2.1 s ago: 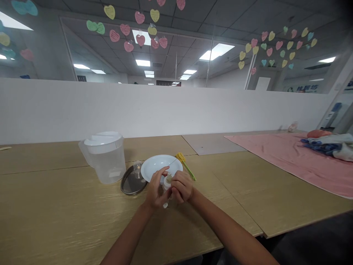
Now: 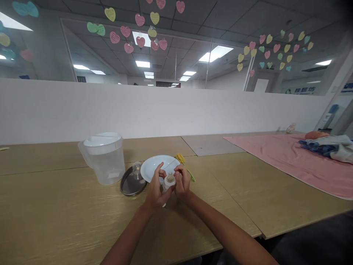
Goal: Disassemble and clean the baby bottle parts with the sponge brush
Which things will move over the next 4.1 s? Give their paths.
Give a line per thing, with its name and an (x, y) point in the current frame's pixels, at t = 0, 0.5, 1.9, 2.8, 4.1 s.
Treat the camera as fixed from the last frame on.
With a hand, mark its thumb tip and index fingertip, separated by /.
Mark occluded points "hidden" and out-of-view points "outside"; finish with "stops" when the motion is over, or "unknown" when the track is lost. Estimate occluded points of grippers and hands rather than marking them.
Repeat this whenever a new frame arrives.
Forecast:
left hand: (172, 185)/(163, 164) (170, 184)/(164, 166) (171, 186)/(167, 172) (171, 185)/(164, 169) (169, 185)/(168, 171)

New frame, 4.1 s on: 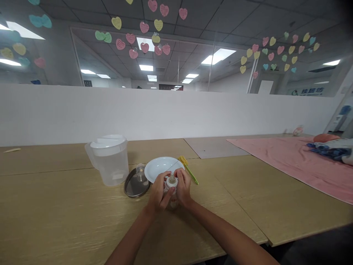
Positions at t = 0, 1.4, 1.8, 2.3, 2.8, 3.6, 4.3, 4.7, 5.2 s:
clear dome bottle cap: (141, 172) (141, 172) (141, 172) (141, 172) (141, 172) (141, 172) (139, 174) (155, 174) (172, 178)
left hand: (172, 187)/(171, 174) (173, 188)/(171, 175) (172, 187)/(170, 174) (174, 187)/(171, 172) (172, 187)/(170, 172) (136, 185)/(139, 168) (138, 178)/(138, 171) (157, 179)/(154, 167) (169, 189)/(171, 173)
right hand: (179, 170)/(176, 179) (177, 171)/(175, 179) (178, 170)/(176, 179) (179, 170)/(177, 178) (180, 171)/(177, 178) (179, 170)/(175, 178) (178, 170)/(175, 178) (179, 170)/(175, 178) (176, 180)/(172, 170)

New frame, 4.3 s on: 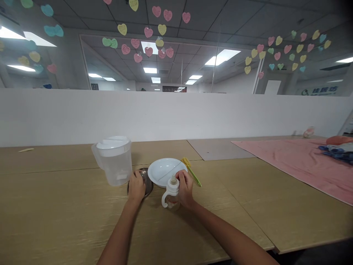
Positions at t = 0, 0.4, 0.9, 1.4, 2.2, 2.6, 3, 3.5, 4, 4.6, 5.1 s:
clear dome bottle cap: (142, 174) (158, 174) (174, 179) (175, 180) (174, 182) (175, 183) (175, 180) stops
left hand: (141, 178)/(141, 171) (159, 180)/(157, 168) (171, 190)/(173, 175) (173, 196)/(170, 176) (172, 195)/(168, 176) (174, 196)/(166, 173) (175, 197)/(172, 182) stops
right hand: (180, 171)/(178, 179) (182, 171)/(177, 179) (178, 181)/(174, 171) (177, 183)/(174, 172) (175, 183)/(172, 172) (174, 188)/(173, 173) (173, 186)/(173, 171) (174, 182)/(173, 174) stops

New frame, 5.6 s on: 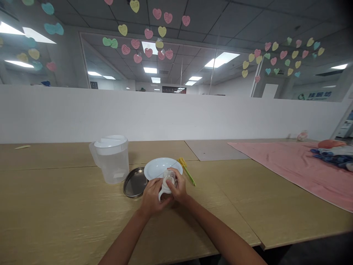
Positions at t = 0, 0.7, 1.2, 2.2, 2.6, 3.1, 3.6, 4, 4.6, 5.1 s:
clear dome bottle cap: (169, 176) (172, 177) (186, 163) (173, 171) (158, 172) stops
right hand: (167, 181)/(168, 171) (169, 182)/(171, 168) (181, 167)/(191, 158) (176, 166)/(172, 167) (179, 168)/(173, 170) (167, 182)/(168, 179) (162, 186)/(167, 181) (169, 186)/(167, 172) (169, 184)/(167, 175) (170, 185)/(165, 179)

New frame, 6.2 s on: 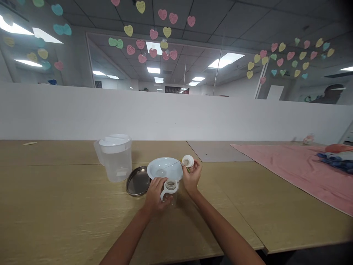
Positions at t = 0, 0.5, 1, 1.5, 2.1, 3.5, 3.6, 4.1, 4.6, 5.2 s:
clear baby bottle with white handle: (170, 194) (170, 193) (170, 194) (171, 193) (171, 195) (168, 199) stops
white bottle collar ring: (188, 161) (187, 163) (177, 169) (180, 165) (181, 166) (164, 177) stops
clear silicone nipple: (185, 162) (185, 162) (175, 168) (180, 164) (180, 165) (167, 175) stops
left hand: (173, 195)/(170, 181) (173, 195)/(170, 181) (173, 195)/(170, 181) (173, 196)/(169, 179) (157, 179)/(158, 175) (164, 185)/(162, 173) stops
right hand: (184, 164)/(192, 160) (183, 163)/(191, 162) (172, 171)/(176, 166) (179, 165)/(178, 163) (178, 165)/(179, 161) (164, 178)/(164, 173) (163, 179)/(163, 174) (165, 176)/(163, 175) (166, 175)/(164, 174) (167, 173)/(165, 174)

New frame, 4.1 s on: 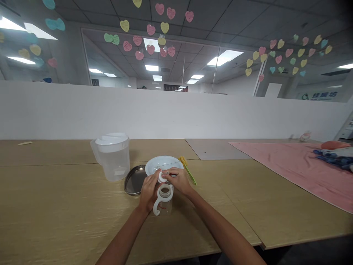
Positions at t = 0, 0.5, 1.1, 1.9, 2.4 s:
clear silicone nipple: (165, 175) (165, 176) (165, 175) (171, 169) (171, 172)
left hand: (162, 184)/(162, 170) (163, 183)/(162, 170) (162, 182)/(162, 169) (160, 180)/(158, 169) (159, 178)/(157, 173)
right hand: (163, 174)/(161, 174) (164, 173)/(162, 173) (166, 172)/(163, 173) (174, 163)/(169, 167) (168, 173)/(168, 171)

